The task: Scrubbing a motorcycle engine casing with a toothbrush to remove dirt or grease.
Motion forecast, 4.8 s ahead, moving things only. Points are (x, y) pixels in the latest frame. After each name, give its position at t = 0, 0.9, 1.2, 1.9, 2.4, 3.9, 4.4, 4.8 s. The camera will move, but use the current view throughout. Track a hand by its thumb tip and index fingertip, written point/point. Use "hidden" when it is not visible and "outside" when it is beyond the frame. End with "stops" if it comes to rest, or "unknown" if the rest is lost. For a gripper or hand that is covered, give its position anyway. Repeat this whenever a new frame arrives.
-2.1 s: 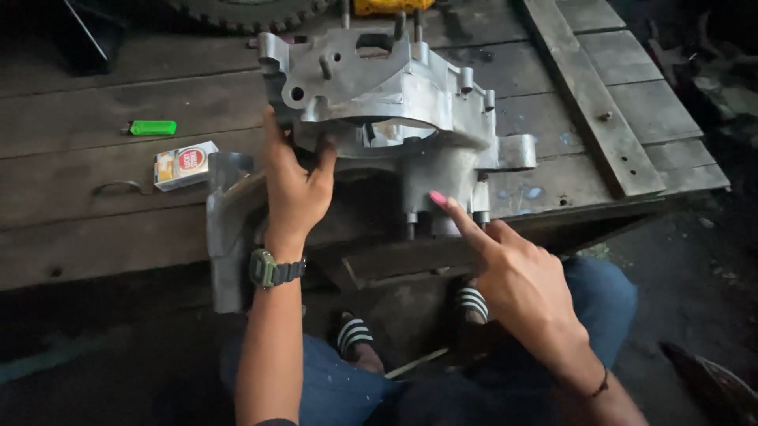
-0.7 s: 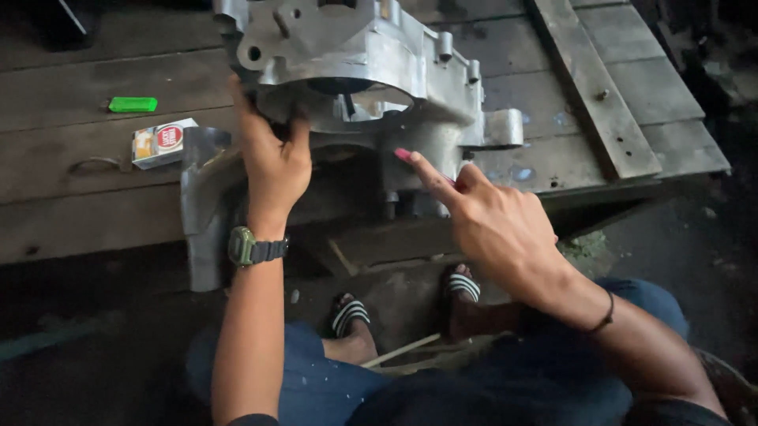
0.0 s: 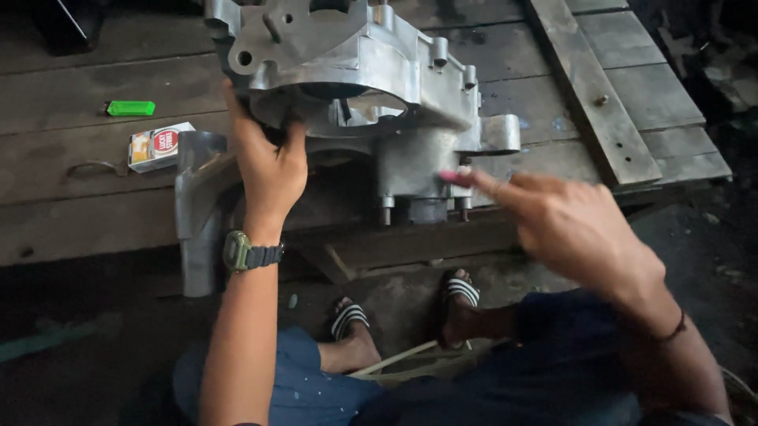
pink toothbrush: (521, 195) (518, 126) (521, 113) (518, 103) (503, 126) (503, 124) (504, 130) (489, 145)
left hand: (294, 113)/(239, 68) (297, 109)/(255, 67) (293, 112)/(255, 68) (297, 110)/(255, 65) (293, 114)/(240, 64) (291, 111)/(270, 72) (287, 108)/(266, 64) (292, 108)/(262, 61)
right hand: (537, 208)/(468, 165) (459, 142)/(491, 141) (463, 135)/(489, 136) (466, 137)/(475, 133) (447, 152)/(468, 151) (437, 156)/(441, 145) (447, 154)/(472, 152) (438, 176)/(429, 151)

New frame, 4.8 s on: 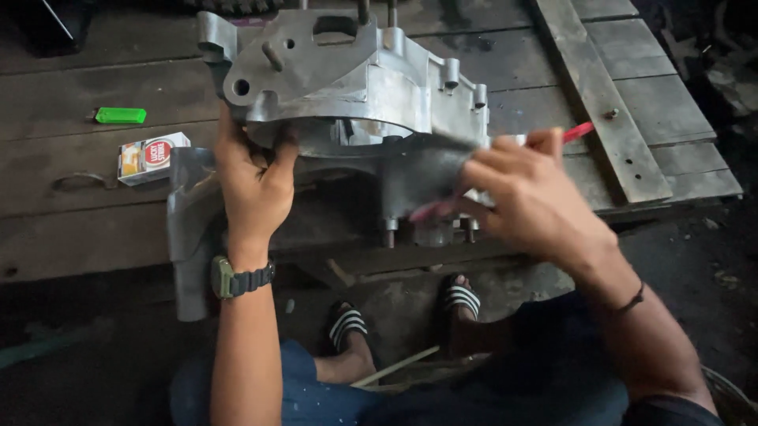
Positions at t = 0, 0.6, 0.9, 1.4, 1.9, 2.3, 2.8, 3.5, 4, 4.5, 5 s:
pink toothbrush: (502, 173) (541, 143) (543, 139) (493, 179) (528, 147) (531, 152) (510, 168) (536, 148) (505, 177) (532, 157) (512, 168)
right hand: (447, 203)/(438, 177) (471, 183)/(490, 169) (474, 173)/(496, 166) (426, 211)/(431, 172) (457, 172)/(478, 168) (461, 173)/(475, 162) (444, 195)/(458, 174) (463, 181)/(478, 170) (455, 203)/(461, 187) (463, 195)/(486, 180) (453, 196)/(457, 176)

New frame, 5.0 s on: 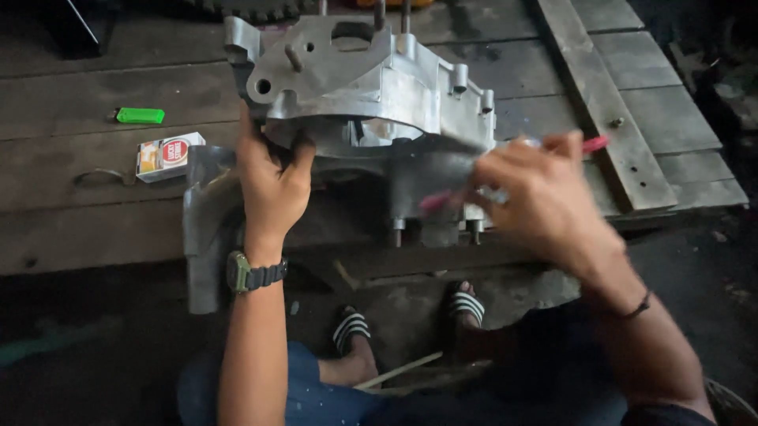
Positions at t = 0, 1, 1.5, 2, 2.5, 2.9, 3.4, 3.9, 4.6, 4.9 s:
pink toothbrush: (515, 173) (538, 154) (505, 187) (528, 169) (522, 169) (536, 165) (513, 185) (517, 178) (506, 184) (498, 191)
right hand: (458, 200)/(462, 180) (460, 184)/(474, 167) (436, 203)/(466, 190) (455, 186)/(475, 174) (469, 192)/(465, 185) (467, 190)/(488, 184) (458, 209)/(476, 194) (455, 204)/(468, 181) (447, 199)/(476, 196) (452, 196)/(468, 195)

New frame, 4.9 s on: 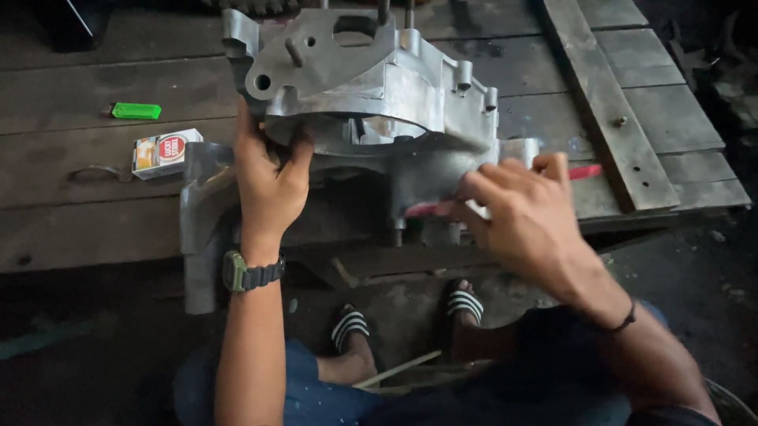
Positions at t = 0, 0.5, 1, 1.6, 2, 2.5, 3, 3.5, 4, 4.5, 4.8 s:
pink toothbrush: (503, 191) (517, 190) (528, 173) (533, 174) (511, 188) (536, 172) (516, 189) (527, 185) (552, 157) (522, 179) (520, 183)
right hand: (455, 195)/(473, 194) (463, 188)/(477, 189) (453, 186)/(474, 171) (456, 179)/(479, 177) (452, 191)/(472, 181) (458, 176)/(453, 150) (443, 205)/(470, 193) (462, 197)/(474, 186) (482, 181)/(505, 179) (461, 206)/(476, 185) (458, 204)/(493, 198)

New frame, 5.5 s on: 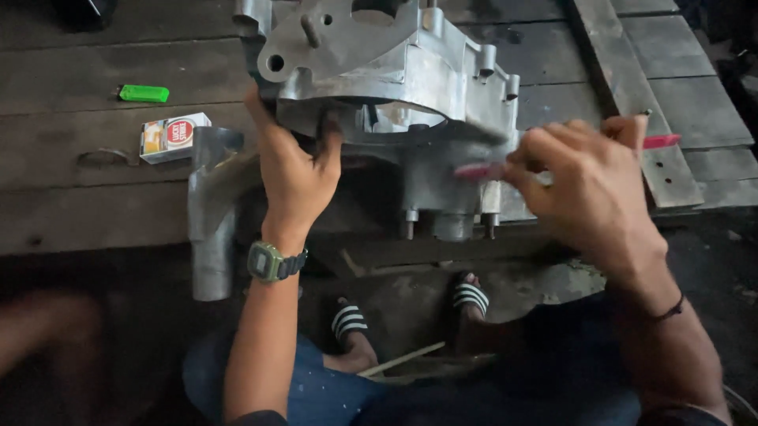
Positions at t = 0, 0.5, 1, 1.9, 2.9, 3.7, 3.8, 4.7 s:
pink toothbrush: (566, 156) (527, 187) (552, 171) (562, 162) (558, 170) (556, 170) (572, 161) (566, 167)
left hand: (330, 117)/(279, 80) (333, 120)/(275, 76) (366, 120)/(266, 74) (339, 118)/(279, 82) (333, 116)/(282, 80) stops
right hand: (480, 182)/(502, 170) (468, 198)/(484, 180) (465, 185)/(498, 176) (474, 167)/(501, 166) (480, 192)/(518, 184) (493, 191)/(512, 186) (496, 181)/(520, 182) (494, 177)/(523, 185)

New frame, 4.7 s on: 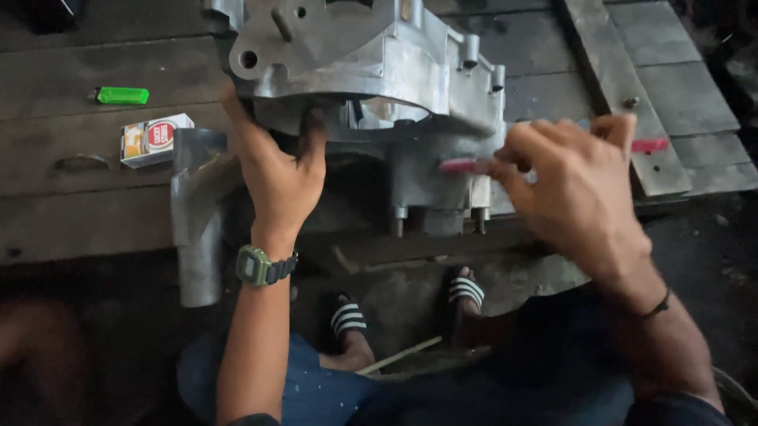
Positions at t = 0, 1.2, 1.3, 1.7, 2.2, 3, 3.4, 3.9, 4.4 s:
pink toothbrush: (553, 156) (538, 161) (511, 181) (526, 169) (526, 172) (518, 197) (540, 181) (528, 190) (510, 206)
right hand: (481, 169)/(511, 176) (454, 171)/(490, 168) (438, 190)/(469, 176) (448, 168)/(487, 166) (442, 174)/(481, 172) (458, 191)/(486, 191) (475, 178)/(497, 190) (460, 192)/(491, 197) (467, 194)/(489, 194)

